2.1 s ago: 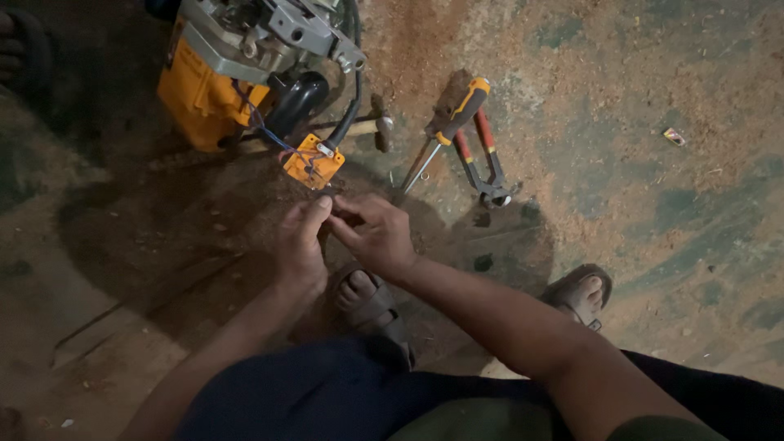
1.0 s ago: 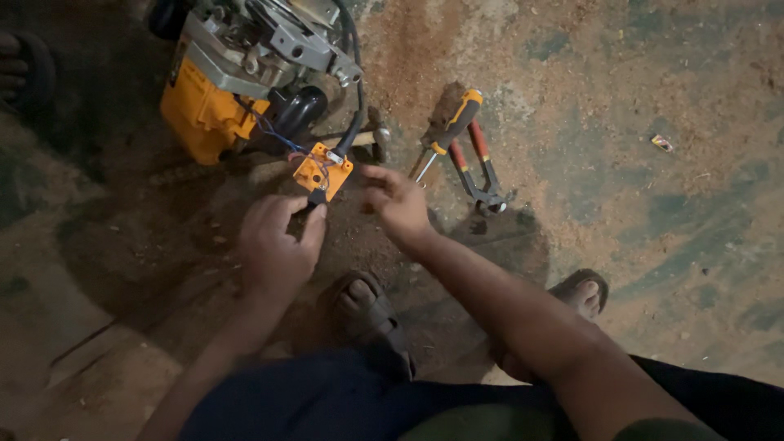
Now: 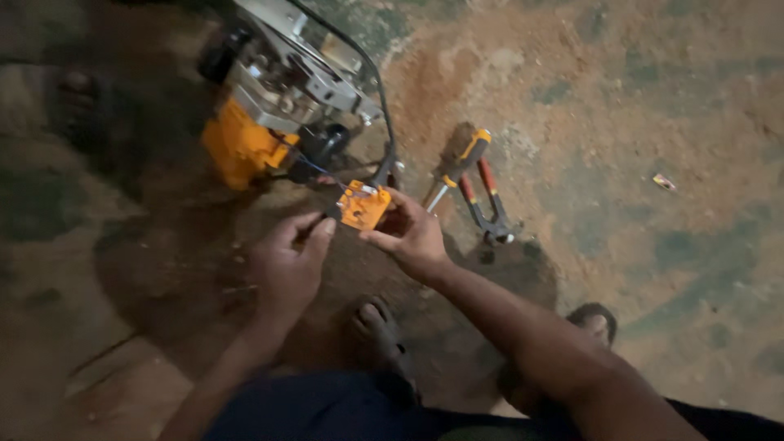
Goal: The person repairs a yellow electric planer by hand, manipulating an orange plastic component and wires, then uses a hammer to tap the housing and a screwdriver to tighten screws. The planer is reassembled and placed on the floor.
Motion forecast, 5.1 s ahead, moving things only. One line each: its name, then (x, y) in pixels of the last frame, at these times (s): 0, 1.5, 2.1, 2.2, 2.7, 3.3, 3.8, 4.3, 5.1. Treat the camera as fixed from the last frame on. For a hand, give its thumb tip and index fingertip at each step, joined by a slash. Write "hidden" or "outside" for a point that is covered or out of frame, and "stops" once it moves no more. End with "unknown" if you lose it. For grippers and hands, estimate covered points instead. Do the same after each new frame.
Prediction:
orange plastic switch cover: (364, 206) (358, 202) (357, 191) (362, 192) (339, 190) (322, 187) (327, 150) (359, 137) (308, 191)
small black switch: (331, 214) (369, 231) (379, 205) (377, 208) (345, 205) (338, 158) (316, 118) (354, 77) (322, 163)
left hand: (328, 221)/(318, 212) (371, 249)/(362, 240) (377, 225)/(331, 195) (374, 213)/(330, 189) (370, 209)/(335, 175) (336, 205)/(294, 167) (355, 179)/(297, 132) (381, 173)/(313, 115) (323, 221)/(279, 173)
right hand: (365, 237)/(380, 190) (376, 223)/(368, 222) (393, 195)/(395, 196) (390, 197)/(395, 200) (364, 192)/(358, 197) (360, 133)/(355, 140) (332, 133)/(321, 103) (359, 93)/(356, 47) (336, 176)/(314, 151)

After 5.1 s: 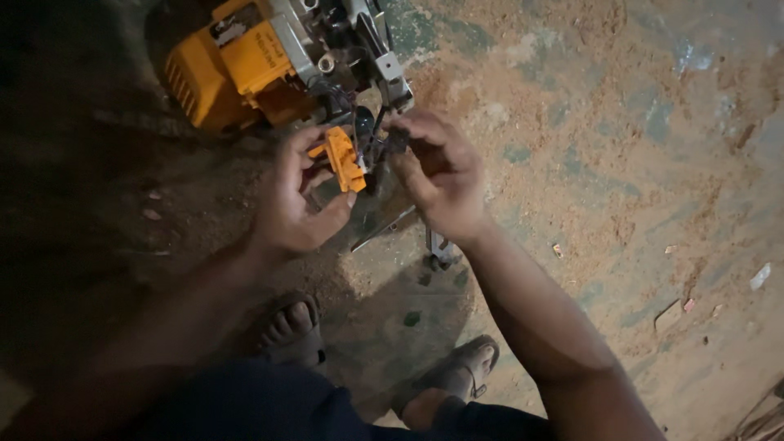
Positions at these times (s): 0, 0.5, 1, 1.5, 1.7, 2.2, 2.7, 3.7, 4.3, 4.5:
orange plastic switch cover: (343, 159) (335, 163) (335, 158) (344, 149) (345, 145) (353, 146) (349, 150) (350, 149) (361, 160) (365, 165)
small black switch: (394, 142) (374, 157) (352, 163) (354, 160) (354, 156) (360, 154) (358, 157) (361, 158) (378, 177) (373, 176)
left hand: (352, 196)/(326, 127) (321, 190)/(329, 127) (320, 181)/(334, 122) (322, 174)/(337, 122) (324, 170)/(335, 122) (335, 178)/(337, 123) (331, 175)/(335, 128) (331, 171)/(327, 157) (360, 187)/(358, 174) (366, 198)/(369, 185)
right hand: (397, 159)/(399, 128) (361, 174)/(387, 154) (375, 182)/(367, 166) (376, 175)/(370, 162) (369, 172)/(366, 157) (364, 171)/(377, 159) (363, 176)/(375, 158) (369, 172)/(382, 163) (372, 184)/(390, 170) (381, 191)/(392, 174)

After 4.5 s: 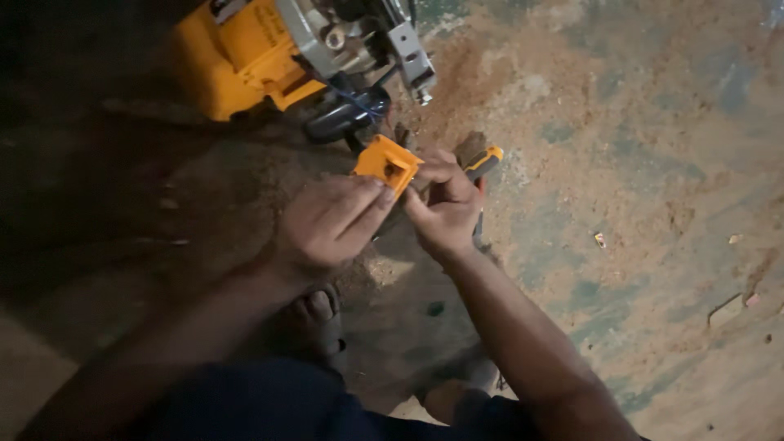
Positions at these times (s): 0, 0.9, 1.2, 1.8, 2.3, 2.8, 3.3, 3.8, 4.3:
orange plastic switch cover: (387, 167) (357, 168) (361, 171) (364, 169) (366, 174) (371, 175) (370, 184) (369, 180) (377, 195)
small black switch: (396, 176) (366, 172) (368, 174) (371, 172) (373, 176) (376, 182) (378, 189) (374, 186) (386, 192)
left hand: (386, 207)/(390, 194) (360, 202)/(324, 126) (359, 203)/(364, 136) (358, 209)/(358, 141) (361, 210)/(366, 150) (369, 213)/(373, 151) (367, 225)/(373, 161) (362, 218)/(374, 159) (353, 224)/(342, 150)
right hand: (405, 190)/(418, 173) (380, 186)/(389, 165) (378, 186)/(386, 165) (378, 185)/(389, 166) (377, 198)/(386, 167) (376, 202)/(386, 179) (384, 204)/(395, 190) (381, 205)/(387, 193) (398, 203)/(401, 168)

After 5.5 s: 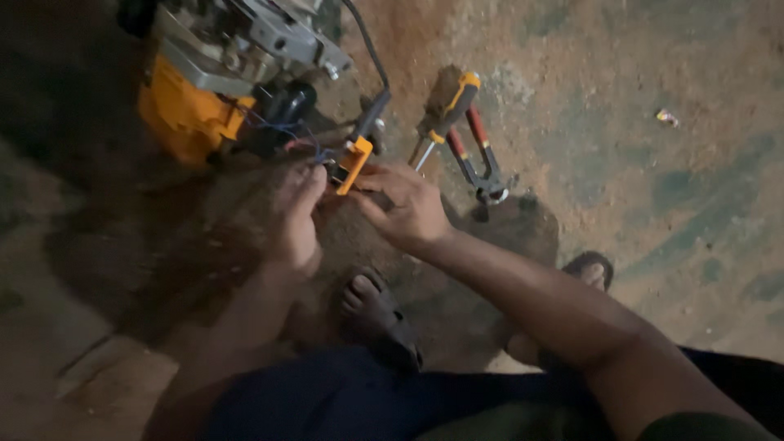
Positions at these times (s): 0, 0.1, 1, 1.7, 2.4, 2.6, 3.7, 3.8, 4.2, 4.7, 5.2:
orange plastic switch cover: (353, 165) (349, 158) (342, 151) (322, 140) (326, 136) (333, 133) (344, 129) (346, 130) (346, 129) (351, 128) (353, 136)
small black switch: (337, 174) (333, 167) (324, 144) (301, 135) hidden hidden hidden hidden hidden (335, 140) (336, 146)
yellow and black screwdriver: (446, 120) (446, 120) (446, 120) (470, 114) stops
left hand: (316, 168)/(326, 156) (311, 164)/(324, 158) (325, 159)/(331, 141) (286, 146)/(311, 128) (282, 142)/(318, 124) (294, 142)/(331, 135) (314, 146)/(335, 141) (317, 143)/(335, 140) (321, 143)/(337, 138) (329, 151)/(333, 139) (313, 140)/(329, 139)
right hand: (356, 198)/(358, 181) (352, 193)/(358, 173) (374, 188)/(370, 163) (454, 164)/(458, 161) (428, 169)/(423, 153) (413, 165)/(415, 149) (349, 169)/(359, 150) stops

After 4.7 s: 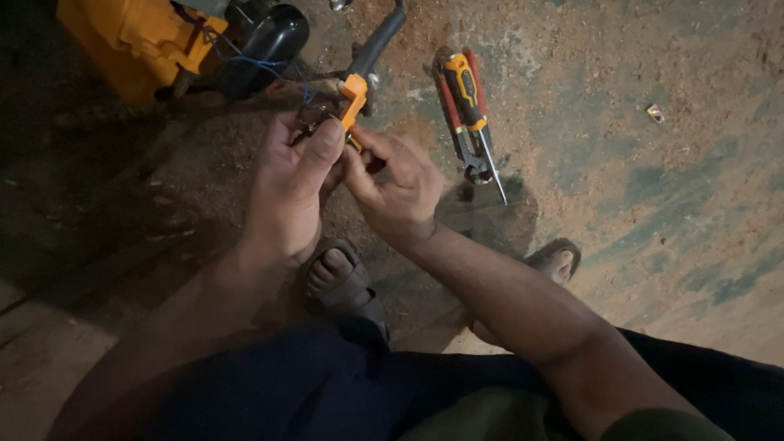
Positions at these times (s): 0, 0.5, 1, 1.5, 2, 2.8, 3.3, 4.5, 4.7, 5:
left hand: (328, 131)/(328, 116) (308, 115)/(323, 115) (319, 119)/(319, 116) (327, 124)/(324, 117) (323, 125)/(319, 121) (324, 123)/(324, 120) (327, 128)/(325, 127) (318, 120)/(316, 120) (318, 125)/(318, 124) (324, 129)/(320, 128)
right hand: (341, 151)/(356, 129) (347, 152)/(358, 131) (343, 148)/(359, 134) (349, 149)/(358, 134) (348, 154)/(356, 134) (349, 151)/(360, 136) (357, 146)/(358, 140) (344, 151)/(358, 140) (346, 155)/(357, 143) (355, 140)/(356, 135)

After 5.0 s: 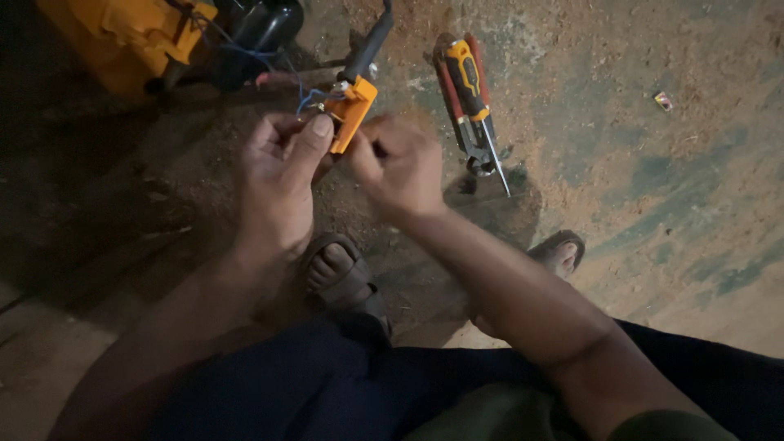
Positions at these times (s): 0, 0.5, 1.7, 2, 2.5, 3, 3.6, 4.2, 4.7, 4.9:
orange plastic switch cover: (352, 114) (346, 114) (333, 108) (336, 107) (333, 110) (337, 116) (337, 120) (343, 112) (332, 121) (330, 116)
small black switch: (334, 124) (329, 123) (317, 120) (319, 118) (319, 123) (322, 128) (318, 128) (322, 119) (313, 130) (314, 129)
left hand: (320, 124)/(316, 122) (315, 127)/(314, 129) (302, 115)/(297, 115) (307, 122)/(303, 124) (306, 122)/(302, 123) (307, 128)/(302, 126) (313, 135)/(307, 133) (319, 135)/(309, 134) (303, 136)/(300, 131) (296, 130)/(297, 131)
right hand: (353, 135)/(353, 129) (359, 126)/(350, 126) (331, 151)/(341, 133) (342, 137)/(343, 128) (336, 151)/(339, 136) (336, 149)/(341, 145) (340, 147)/(335, 145) (345, 134)/(340, 130) (338, 137)/(332, 138) (334, 156)/(336, 148)

